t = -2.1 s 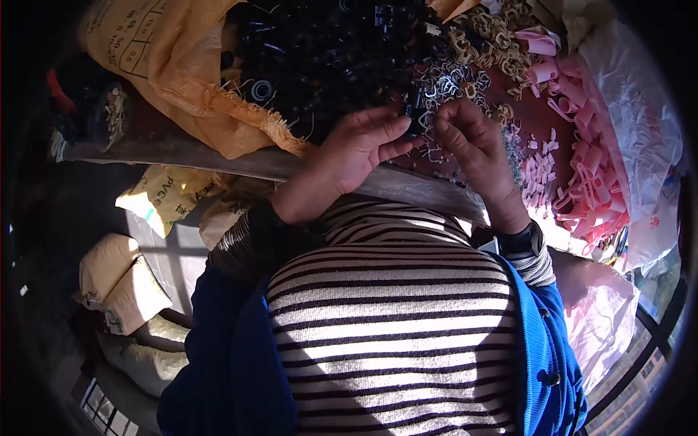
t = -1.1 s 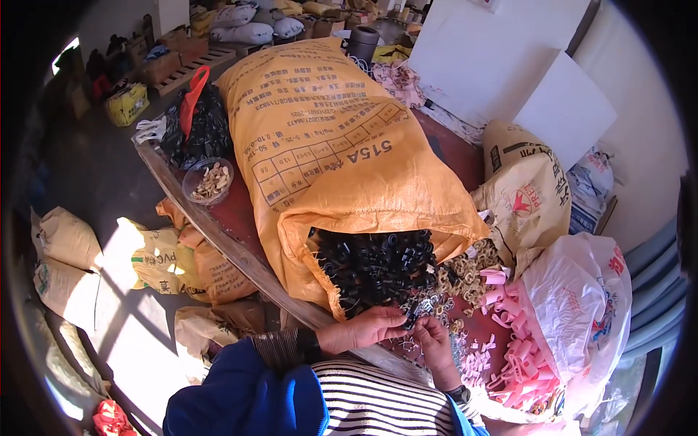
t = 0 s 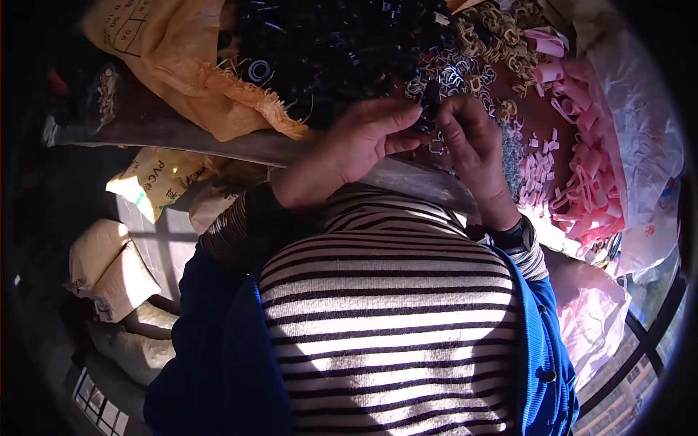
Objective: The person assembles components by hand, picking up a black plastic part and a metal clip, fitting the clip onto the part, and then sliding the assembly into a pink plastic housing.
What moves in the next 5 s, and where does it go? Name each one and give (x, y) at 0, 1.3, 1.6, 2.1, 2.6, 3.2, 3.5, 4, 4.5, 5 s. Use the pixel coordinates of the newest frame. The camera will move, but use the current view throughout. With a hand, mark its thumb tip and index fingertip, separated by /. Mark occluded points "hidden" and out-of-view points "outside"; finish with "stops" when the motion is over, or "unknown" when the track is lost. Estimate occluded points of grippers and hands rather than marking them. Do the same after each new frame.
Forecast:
black plastic part: (429, 109) (434, 112) (427, 106) (418, 99) (422, 111) (431, 120) (432, 127) (425, 125) (425, 124) (427, 112)
beige plastic clip: hidden (472, 120) (444, 121) (438, 131) (443, 146) (435, 127) (436, 132) (423, 136) (423, 134) (425, 124)
left hand: (408, 107)/(421, 105) (413, 110)/(432, 110) (407, 108)/(427, 106) (398, 101)/(413, 99) (404, 114)/(419, 111) (413, 122)/(425, 119) (414, 122)/(428, 125) (419, 124)/(429, 133) (415, 120)/(424, 128) (419, 119)/(426, 116)
right hand: (440, 116)/(444, 115) (493, 114)/(488, 109) (458, 119)/(457, 113) (443, 133)/(445, 117) (451, 144)/(453, 141) (450, 120)/(448, 124) (452, 124)/(449, 128) (470, 140)/(474, 136) (501, 143)/(507, 145) (477, 137)/(473, 139)

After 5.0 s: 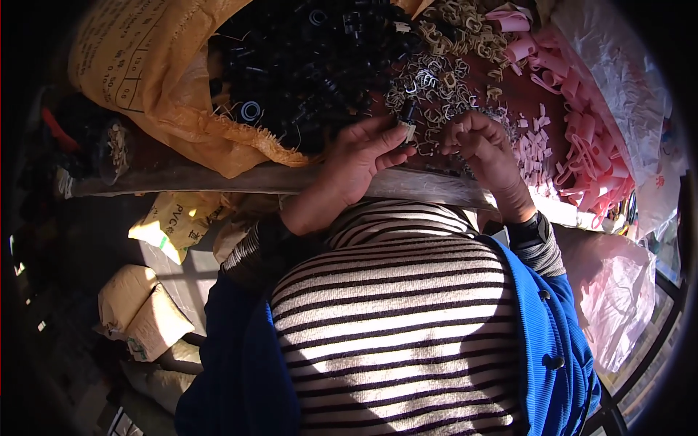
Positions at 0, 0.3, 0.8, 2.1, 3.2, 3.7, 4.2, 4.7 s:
black plastic part: (406, 120) (408, 123) (406, 153) (414, 124) (415, 160) hidden hidden hidden
small pink plastic tab: hidden (421, 148) (407, 155) hidden hidden hidden hidden hidden
pink plastic housing with loop: hidden hidden hidden (482, 125) (433, 171) hidden hidden hidden
left hand: (400, 128)/(408, 124) (401, 134)/(408, 129) (403, 141)/(418, 146) (395, 124)/(402, 116) (415, 145)/(420, 131) (430, 155)/(435, 137) (373, 104)/(371, 78) (367, 91)/(365, 71)
right hand: (458, 133)/(456, 135) (425, 154)/(427, 153) (419, 154)/(419, 134) (507, 100)/(470, 94) (418, 199)/(402, 132) (432, 188)/(440, 135) (659, 291)/(662, 291) (647, 261)/(652, 262)

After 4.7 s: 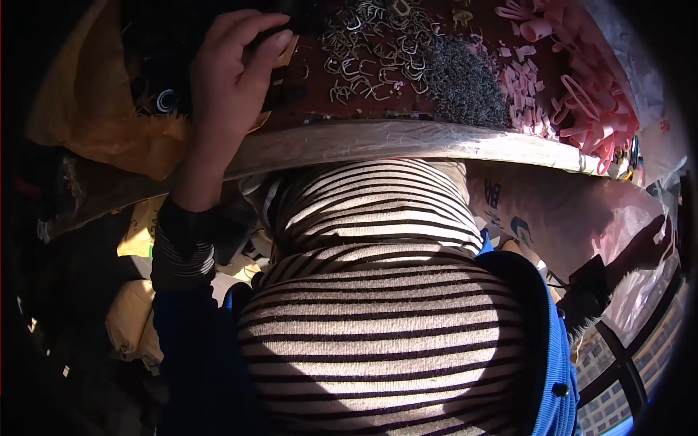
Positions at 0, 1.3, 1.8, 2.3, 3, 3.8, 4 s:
black plastic part: hidden (248, 88) (361, 92) (391, 102) (381, 107) stops
left hand: (293, 38)/(287, 16) (235, 95)/(250, 62) (344, 99)/(376, 79) (376, 94)/(399, 99) (364, 101)/(386, 96) stops
right hand: (661, 217)/(665, 218) (422, 97)/(429, 90) (393, 100)/(392, 85) (404, 114)/(403, 98) (404, 121)/(396, 100) (411, 137)/(393, 112) (412, 142)/(395, 115)

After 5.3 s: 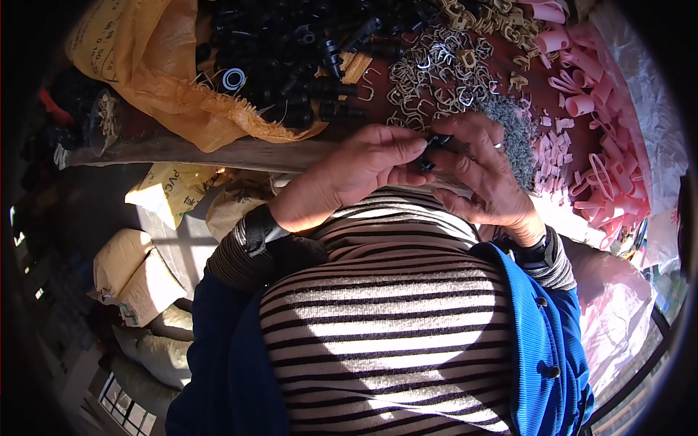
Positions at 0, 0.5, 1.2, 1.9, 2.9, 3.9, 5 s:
black plastic part: (432, 152) (423, 124) (417, 125) (420, 127) (410, 117) (429, 145) (395, 108)
right hand: (443, 194)/(435, 163) (453, 175)/(451, 146) (436, 159)/(439, 145) (430, 153)/(437, 146) (450, 144)/(451, 128) (429, 156)/(417, 113) (444, 94)/(434, 95)

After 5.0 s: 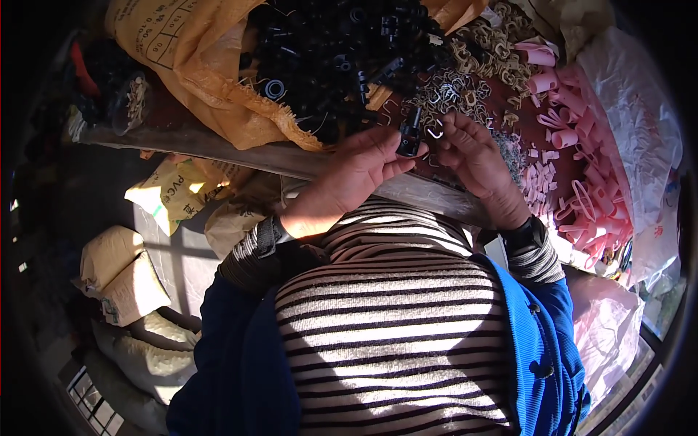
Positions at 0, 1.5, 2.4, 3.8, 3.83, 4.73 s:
black plastic part: (410, 133) (421, 148) (418, 147) (419, 144) (419, 144) (402, 152)
U-shaped metal clip: (435, 130) (428, 153) (421, 150) hidden hidden hidden
beige plastic clip: (510, 118) (510, 118) hidden (423, 144) (423, 144) (407, 154)
left hand: (392, 129)/(415, 131) (404, 147)/(422, 148) (404, 147)/(420, 151) (404, 145)/(416, 145) (403, 144)/(416, 145) (388, 149)/(405, 153)
right hand: (449, 125)/(441, 126) (436, 156)/(440, 155) (516, 119)/(518, 105) (439, 145)/(428, 139) (439, 144)/(429, 139) (502, 143)/(505, 131)

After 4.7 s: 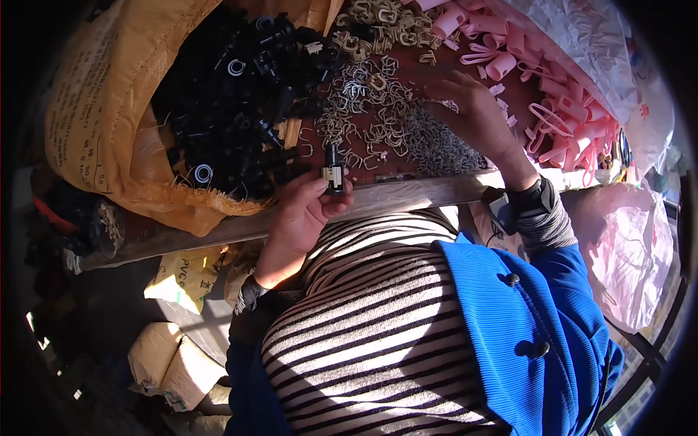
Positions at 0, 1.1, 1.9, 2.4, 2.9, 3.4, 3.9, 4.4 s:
black plastic part: (334, 172) (344, 174) (340, 169) (344, 172) (350, 175) (358, 188) (353, 193) (340, 183)
small pink plastic tab: hidden (350, 164) (337, 174) (342, 180) hidden hidden hidden hidden
pink plastic housing with loop: hidden hidden hidden hidden (377, 168) (381, 182) (377, 193) (367, 186)
left hand: (318, 178)/(339, 171) (331, 174)/(346, 163) (326, 172)/(347, 170) (329, 177)/(344, 165) (338, 176)/(350, 162) (353, 180)/(365, 173) (352, 181)/(362, 166) (355, 191)/(359, 159)
right hand: (432, 110)/(430, 95) (355, 167)/(346, 159) (391, 150)/(384, 131) (512, 77)/(505, 53) (387, 185)/(359, 149) (385, 196)/(357, 167) (380, 232)/(331, 186) (361, 229)/(328, 175)

